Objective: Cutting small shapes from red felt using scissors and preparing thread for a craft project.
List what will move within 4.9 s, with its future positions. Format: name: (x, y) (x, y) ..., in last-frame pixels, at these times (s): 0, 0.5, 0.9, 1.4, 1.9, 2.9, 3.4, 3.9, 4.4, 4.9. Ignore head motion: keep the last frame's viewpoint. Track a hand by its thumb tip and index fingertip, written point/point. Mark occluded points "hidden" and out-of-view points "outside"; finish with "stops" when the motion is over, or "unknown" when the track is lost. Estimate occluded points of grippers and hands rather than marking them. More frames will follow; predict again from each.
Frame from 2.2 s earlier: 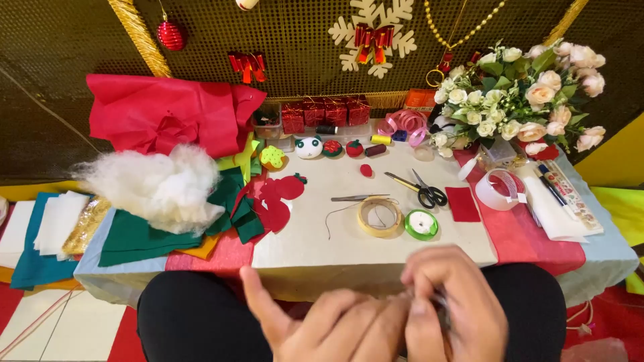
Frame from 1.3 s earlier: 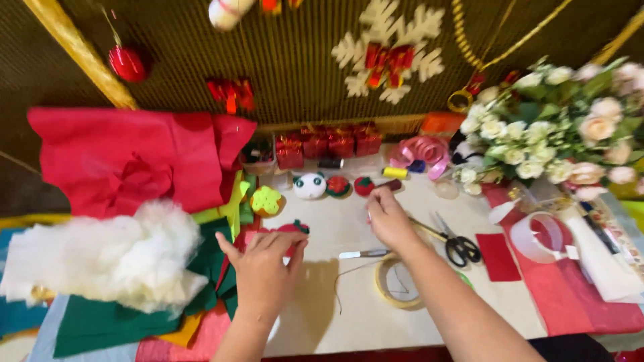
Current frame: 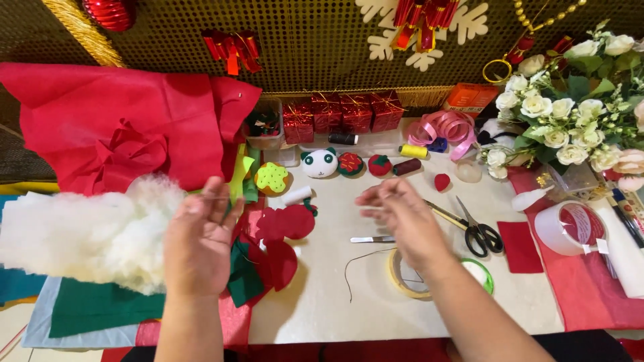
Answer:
white thread spool: (297, 195) (297, 195) (297, 195) (288, 204) (283, 197) stops
black-handled scissors: (477, 232) (477, 232) (477, 232) (477, 232) (477, 232) (477, 232) (477, 231) (474, 238) (465, 237) (371, 213)
needle with white thread: (226, 199) (130, 220) (9, 280) outside outside (152, 300) (136, 306) (139, 305) (133, 302) (138, 306)
left hand: (200, 205)/(201, 212) (63, 234)/(77, 225) outside outside outside/(9, 300) outside outside outside outside (12, 293)/(3, 341)
right hand: (383, 196)/(381, 194) (321, 196)/(319, 197) (290, 203)/(288, 205) (298, 213)/(298, 205) (199, 308)/(201, 297) (451, 239)/(442, 231) (483, 239)/(475, 227) (484, 247)/(491, 239) (481, 243)/(487, 251) (361, 234)/(375, 202)

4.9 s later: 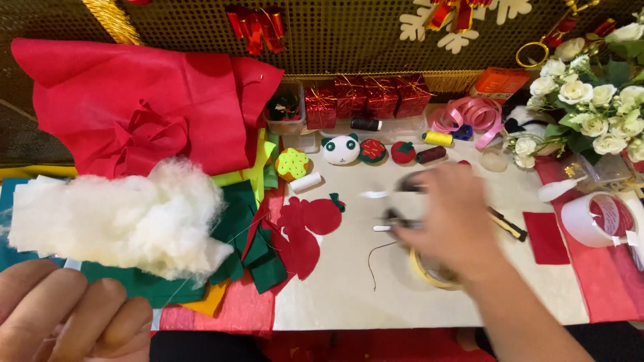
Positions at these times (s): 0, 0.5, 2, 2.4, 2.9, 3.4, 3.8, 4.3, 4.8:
black-handled scissors: (399, 201) (325, 198) (397, 216) stops
needle with white thread: (173, 293) (163, 289) (322, 247) (425, 279) (632, 313) outside outside outside outside
left hand: (49, 278)/(44, 327) (91, 297)/(79, 348) (327, 268)/(322, 259) (393, 304)/(400, 314) (462, 331)/(484, 336) outside outside outside outside
right hand: (387, 223)/(402, 190) (328, 212)/(333, 194) (334, 282)/(331, 246) (516, 239)/(525, 251) outside outside/(490, 323) outside outside outside

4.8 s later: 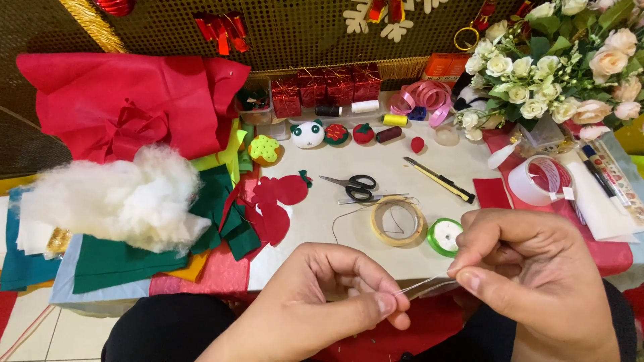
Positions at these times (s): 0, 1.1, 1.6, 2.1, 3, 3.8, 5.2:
needle with white thread: (423, 284) (422, 275) (412, 277) (435, 313) (388, 318) (399, 331) (437, 307)
left hand: (397, 298)/(405, 306) (363, 281)/(354, 286) (368, 285)/(362, 290) (377, 306)/(363, 314) (384, 313)/(366, 347) (388, 341)/(367, 346) (360, 318)/(353, 316)

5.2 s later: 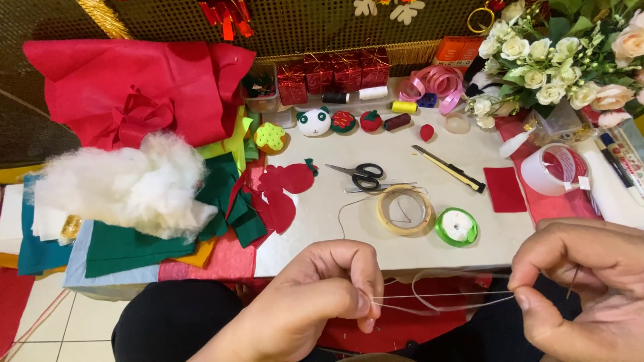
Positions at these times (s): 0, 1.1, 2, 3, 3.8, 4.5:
needle with white thread: (443, 296) (374, 291) (395, 314) (400, 324) (400, 325) (398, 331)
left hand: (364, 305)/(357, 304) (372, 295)/(349, 304) (379, 319)/(384, 306) (366, 293)/(404, 319) (360, 290)/(407, 308) (354, 329)/(389, 325)
right hand: (518, 289)/(518, 289) (384, 311)/(378, 287) (418, 311)/(411, 301) (424, 345)/(411, 315) (438, 357)/(411, 320) (425, 350)/(417, 321)

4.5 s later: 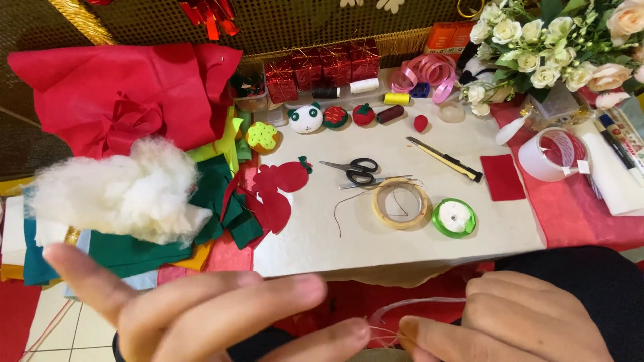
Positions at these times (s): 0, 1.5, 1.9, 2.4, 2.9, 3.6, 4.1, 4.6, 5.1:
needle with white thread: (387, 330) (364, 280) (358, 272) (363, 283) (384, 246) (387, 236) (454, 261) (413, 213) (406, 240)
left hand: (334, 334)/(374, 326) (340, 255)/(350, 263) (337, 230)/(344, 218) (336, 221)/(331, 215) (349, 225)/(330, 231) (342, 255)/(317, 263) (343, 228)/(337, 206) (325, 235)/(328, 240) (340, 283)/(380, 258)
right hand: (420, 346)/(410, 317) (370, 306)/(372, 296) (366, 316)/(371, 318) (373, 322)/(388, 324) (404, 259)/(411, 261) (418, 224)/(426, 230) (466, 252)/(475, 256) (444, 207)/(449, 215) (424, 231)/(426, 233)

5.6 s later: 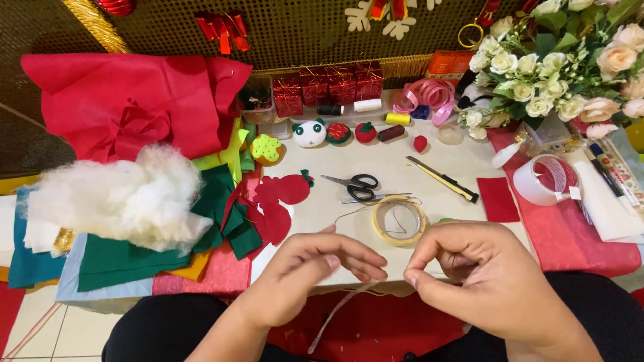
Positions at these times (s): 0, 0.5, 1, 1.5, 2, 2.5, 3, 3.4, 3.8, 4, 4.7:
needle with white thread: (387, 282) (389, 289) (385, 283) (404, 265) (399, 243) (340, 269) (374, 258) (396, 250) (351, 252) (337, 267) (378, 250)
left hand: (343, 258)/(381, 263) (377, 299)/(386, 285) (382, 312)/(390, 306) (365, 284)/(362, 294) (340, 268)/(345, 276) (298, 203)/(300, 196) (331, 215)/(332, 221) (355, 291)/(356, 289) (303, 262)/(308, 259) (307, 207)/(310, 203) (359, 245)/(340, 251)
right hand: (409, 274)/(414, 284) (399, 283)/(408, 292) (406, 269)/(413, 274) (440, 241)/(448, 248) (456, 214)/(461, 226) (351, 296)/(358, 304) (404, 282)/(411, 286) (438, 216)/(439, 220) (377, 243)/(374, 247) (351, 288)/(351, 297) (393, 251)/(398, 261)

